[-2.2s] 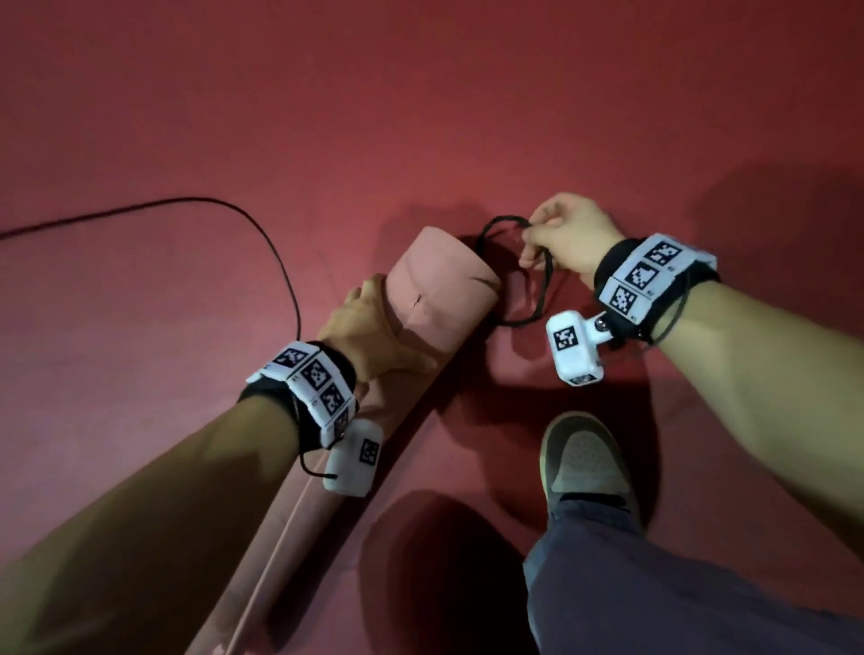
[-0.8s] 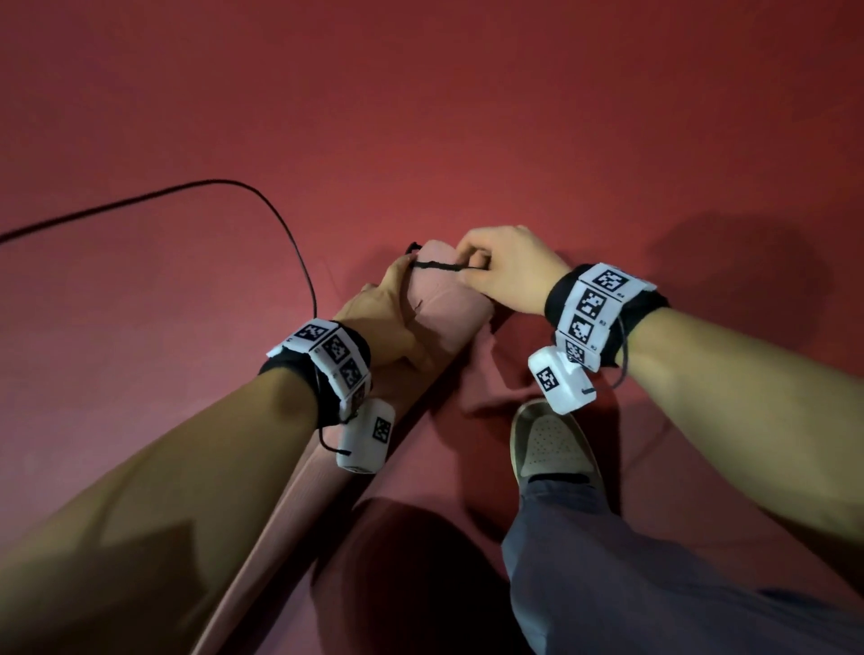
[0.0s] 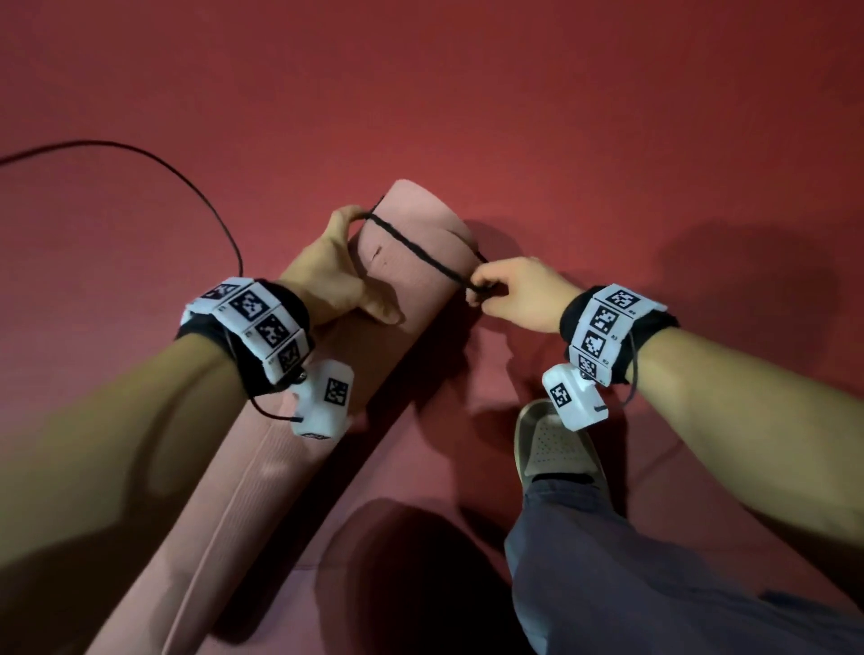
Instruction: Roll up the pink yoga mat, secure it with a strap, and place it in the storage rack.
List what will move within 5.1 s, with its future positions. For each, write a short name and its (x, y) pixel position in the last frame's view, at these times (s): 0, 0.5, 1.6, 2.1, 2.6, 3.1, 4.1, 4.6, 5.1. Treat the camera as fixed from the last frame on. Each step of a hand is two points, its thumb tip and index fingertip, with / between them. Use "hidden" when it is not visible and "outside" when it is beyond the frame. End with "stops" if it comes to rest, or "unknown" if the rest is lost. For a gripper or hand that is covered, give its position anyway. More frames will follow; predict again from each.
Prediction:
pink yoga mat: (308, 405) (326, 363) (356, 365) (404, 332) (362, 312) (350, 310) (417, 308) (412, 307) hidden
black loop strap: (421, 253) (444, 203) (436, 239) (424, 241) (411, 243) (396, 249) (431, 332) (399, 316) hidden
left hand: (396, 318)/(368, 213) (410, 277)/(393, 150) (397, 376)/(354, 270) (429, 355)/(384, 269) (367, 278)/(327, 264) (342, 354)/(314, 282) (414, 378)/(369, 296) (422, 365)/(370, 288) unknown
right hand: (486, 308)/(472, 304) (451, 332)/(472, 329) (431, 222)/(442, 211) (395, 266)/(395, 275) (435, 280)/(443, 251) (417, 307)/(425, 305) (395, 277)/(397, 280) (396, 293)/(391, 295) unknown

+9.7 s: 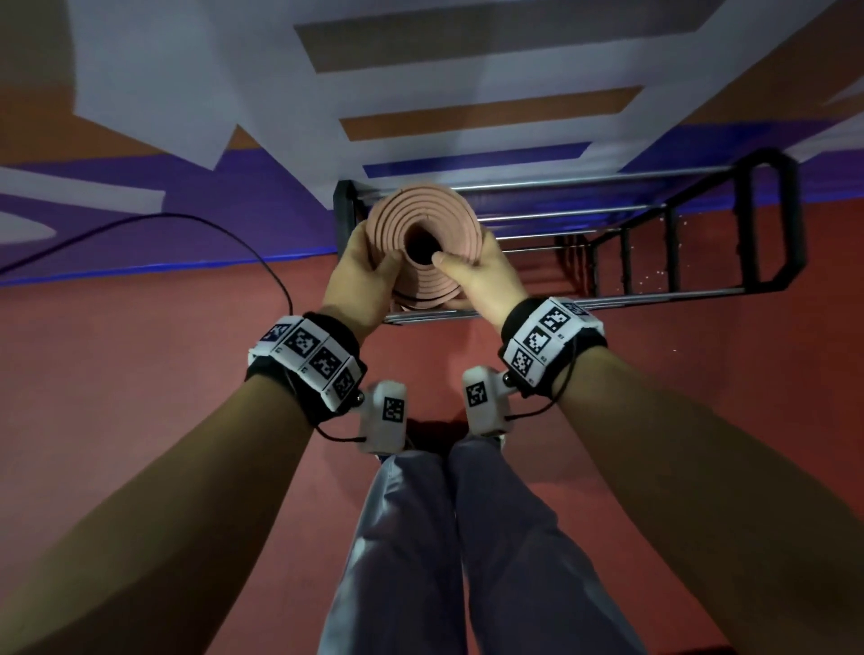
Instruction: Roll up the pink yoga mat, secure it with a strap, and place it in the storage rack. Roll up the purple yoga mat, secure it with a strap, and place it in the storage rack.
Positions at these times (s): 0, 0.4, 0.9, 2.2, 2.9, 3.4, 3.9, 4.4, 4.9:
left hand: (399, 249)/(391, 225) (424, 257)/(392, 214) unknown
right hand: (434, 255)/(454, 235) (474, 222)/(492, 207) unknown

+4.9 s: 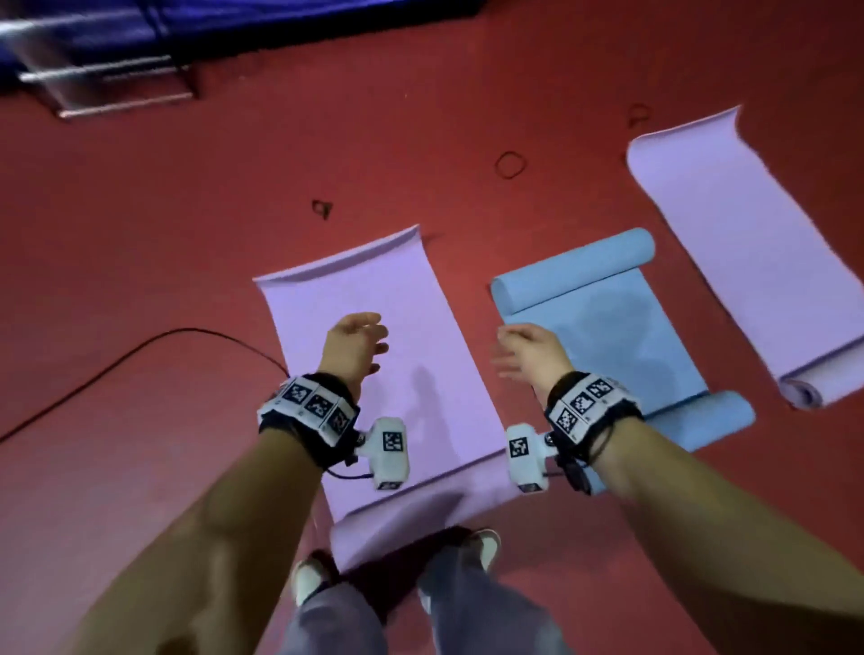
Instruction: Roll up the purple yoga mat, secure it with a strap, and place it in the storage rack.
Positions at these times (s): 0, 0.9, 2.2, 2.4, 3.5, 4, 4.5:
purple yoga mat: (391, 392) (391, 392) (451, 533) (457, 548) (497, 649) outside (492, 647)
left hand: (381, 330)/(383, 318) (392, 495)/(387, 486) outside/(443, 642) outside outside outside outside
right hand: (502, 336)/(498, 334) (446, 468)/(446, 460) (506, 616)/(497, 584) (514, 642)/(503, 603) outside outside outside

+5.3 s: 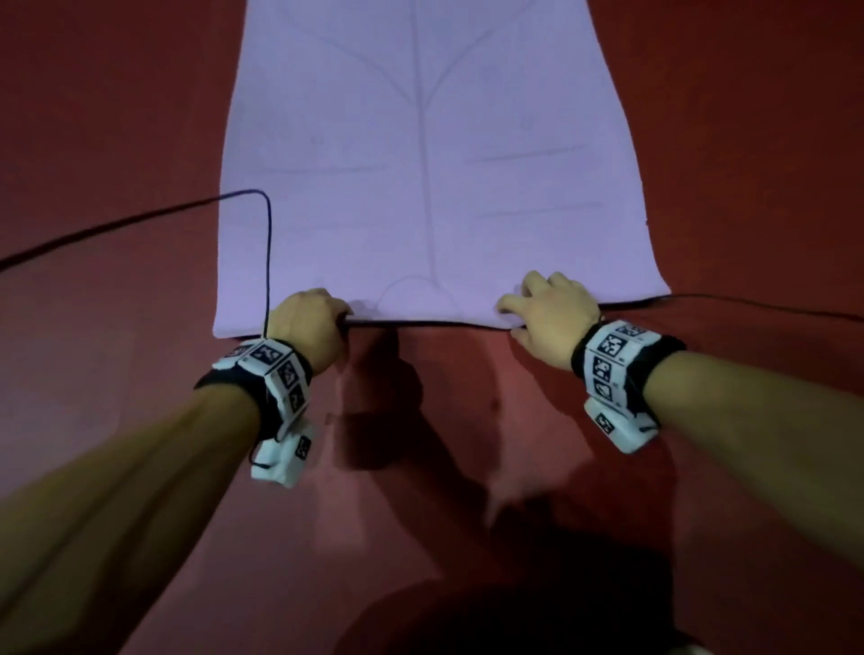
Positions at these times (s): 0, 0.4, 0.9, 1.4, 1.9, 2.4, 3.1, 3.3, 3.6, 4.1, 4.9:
purple yoga mat: (429, 182) (460, 198) (490, 253) (498, 281) (498, 285) (498, 295) (495, 299) stops
left hand: (339, 327)/(348, 318) (355, 356)/(371, 347) (378, 407)/(399, 371) (421, 386)/(408, 371) (416, 369)/(411, 357) (427, 385)/(413, 370) (439, 387)/(421, 375) (435, 378)/(430, 363) (417, 373)/(419, 369) (425, 377)/(425, 375) (429, 368)/(420, 372)
right hand: (514, 333)/(503, 309) (536, 332)/(537, 319) (579, 362)/(570, 343) (572, 361)/(572, 321) (576, 338)/(577, 308) (578, 365)/(580, 340) (580, 358)/(576, 349) (578, 348)/(574, 348) (573, 340)/(573, 338) (580, 342)/(574, 338) (575, 342)/(581, 343)

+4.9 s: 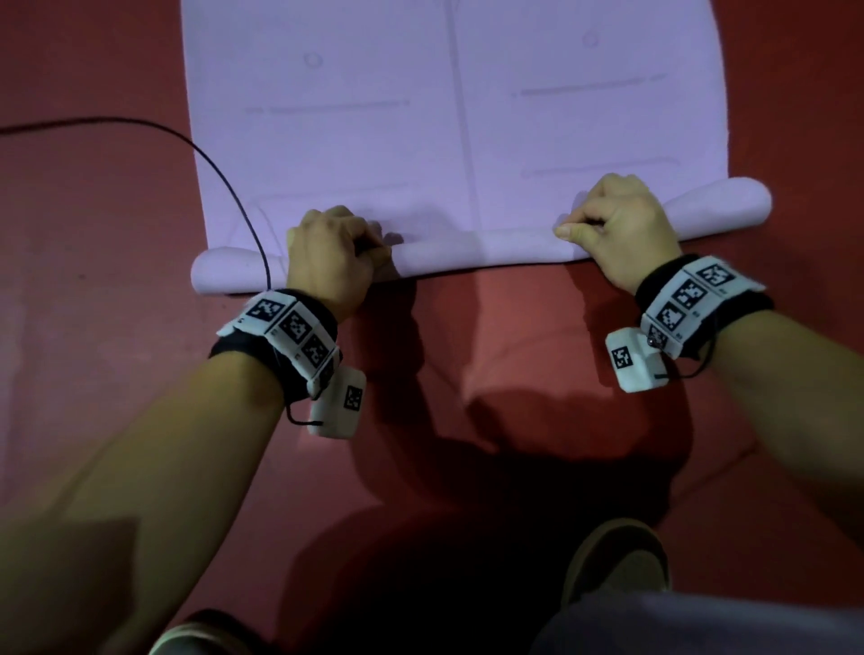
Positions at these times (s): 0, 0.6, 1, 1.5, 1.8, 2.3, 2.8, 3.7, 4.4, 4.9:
purple yoga mat: (468, 162) (471, 150) (472, 139) (470, 135) (466, 127) (464, 118) (460, 124) (459, 185) (456, 180) (460, 176)
left hand: (393, 243)/(383, 249) (369, 276)/(368, 261) (361, 257)/(372, 233) (358, 233)/(379, 216) (391, 252)/(375, 211) (378, 234)/(379, 189) (367, 250)/(378, 222) (369, 303)/(379, 262) (390, 316)/(405, 261) (408, 286)/(400, 241)
right hand: (560, 225)/(565, 228) (585, 247)/(571, 212) (580, 228)/(568, 203) (551, 240)/(559, 190) (546, 208)/(553, 173) (569, 221)/(557, 164) (560, 230)/(547, 191) (519, 307)/(511, 261) (511, 297)/(504, 252) (521, 285)/(509, 237)

